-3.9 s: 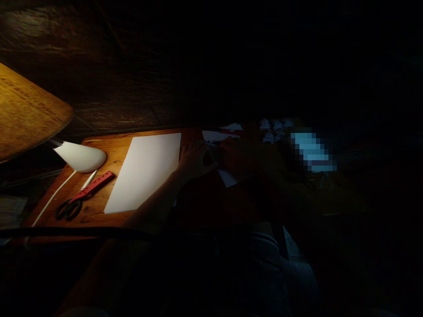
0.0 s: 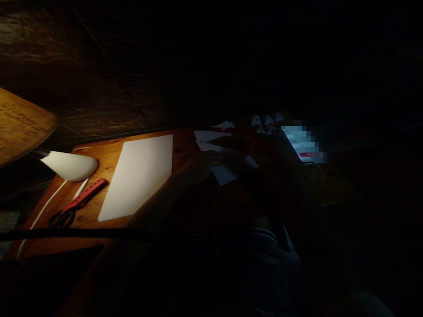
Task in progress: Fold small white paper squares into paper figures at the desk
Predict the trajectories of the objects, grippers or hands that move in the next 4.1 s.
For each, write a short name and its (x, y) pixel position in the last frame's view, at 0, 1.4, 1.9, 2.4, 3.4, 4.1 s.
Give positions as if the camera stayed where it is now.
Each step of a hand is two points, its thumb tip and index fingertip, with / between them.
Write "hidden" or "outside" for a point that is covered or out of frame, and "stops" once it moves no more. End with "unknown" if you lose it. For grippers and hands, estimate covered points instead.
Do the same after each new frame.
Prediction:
small creased white paper sheet: (228, 164) (227, 160) (221, 159) (213, 157) stops
left hand: (209, 165)/(225, 167) (225, 183)/(225, 169) (214, 170)/(222, 165) (210, 172)/(213, 166) (210, 162)/(214, 155) (210, 162)/(211, 156)

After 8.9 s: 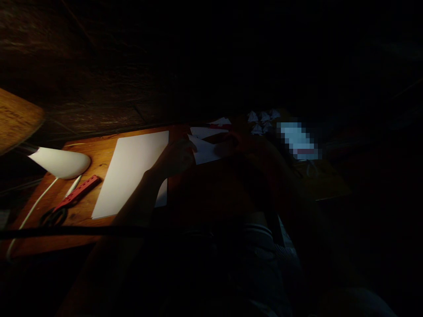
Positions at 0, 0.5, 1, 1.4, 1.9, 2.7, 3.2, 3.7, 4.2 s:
small creased white paper sheet: (208, 151) (209, 151) (210, 151) (209, 158) (207, 160) (200, 143) (205, 157) (211, 157) (213, 147)
left hand: (187, 160)/(188, 166) (195, 162)/(203, 164) (193, 157)/(206, 153) (191, 144)/(193, 132) (206, 164)/(206, 148) (198, 144)/(194, 136) (195, 145)/(195, 144) (195, 139)/(191, 143) (202, 149)/(199, 145)

